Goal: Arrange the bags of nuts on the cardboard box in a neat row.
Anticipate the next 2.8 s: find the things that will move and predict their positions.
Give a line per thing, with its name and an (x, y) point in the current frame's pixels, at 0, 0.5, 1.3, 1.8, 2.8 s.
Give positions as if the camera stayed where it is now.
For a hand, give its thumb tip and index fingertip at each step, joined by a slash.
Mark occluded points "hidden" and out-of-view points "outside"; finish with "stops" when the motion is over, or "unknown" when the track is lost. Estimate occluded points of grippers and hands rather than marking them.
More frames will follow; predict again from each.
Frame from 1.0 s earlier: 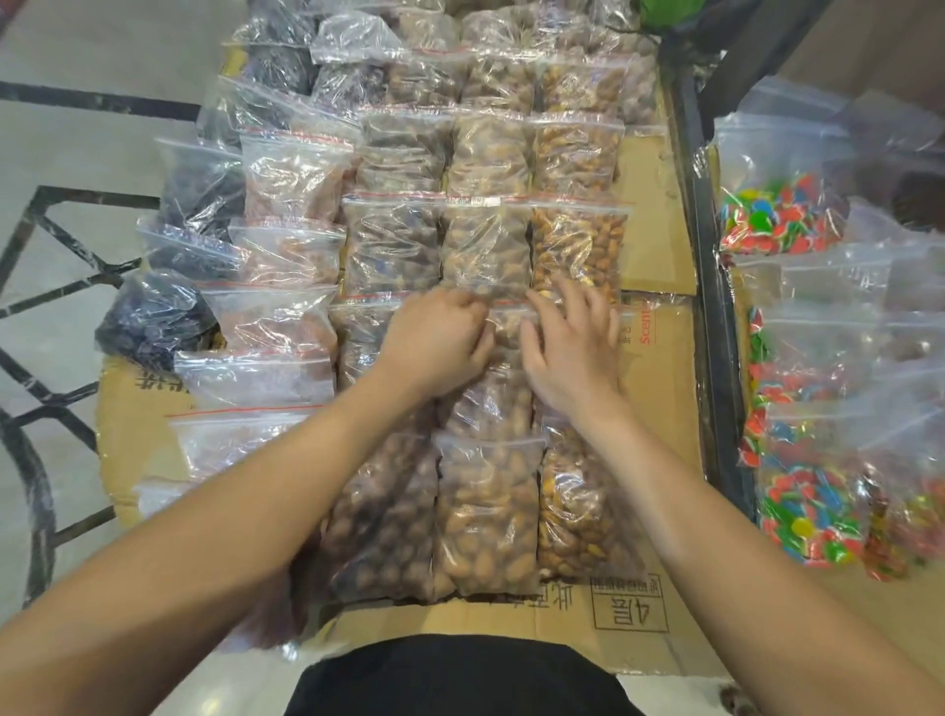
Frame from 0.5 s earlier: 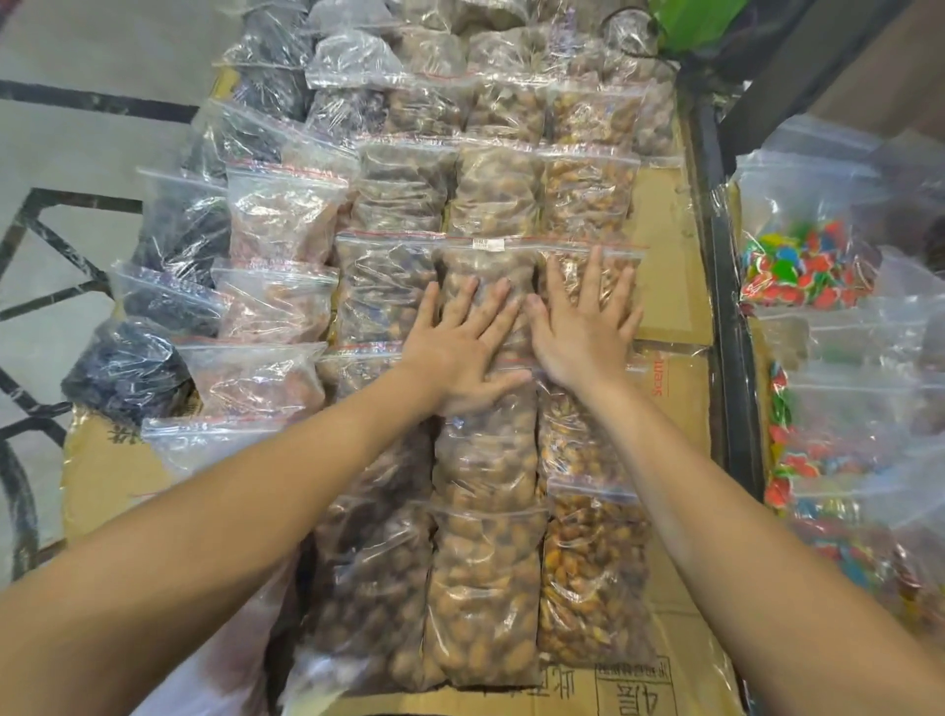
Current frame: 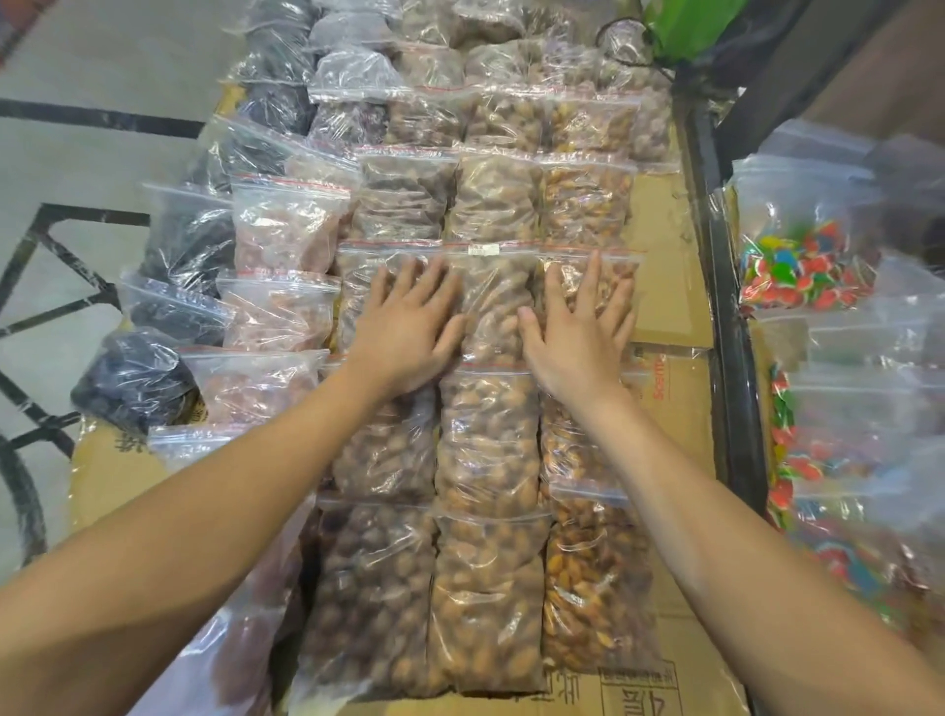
left hand: (462, 310)/(447, 264) (461, 317)/(426, 268) (444, 220)/(439, 157) (491, 213)/(480, 166) (503, 209)/(499, 191)
right hand: (524, 310)/(550, 268) (529, 305)/(550, 265) (509, 202)/(527, 165) (503, 204)/(509, 163) (504, 223)/(506, 186)

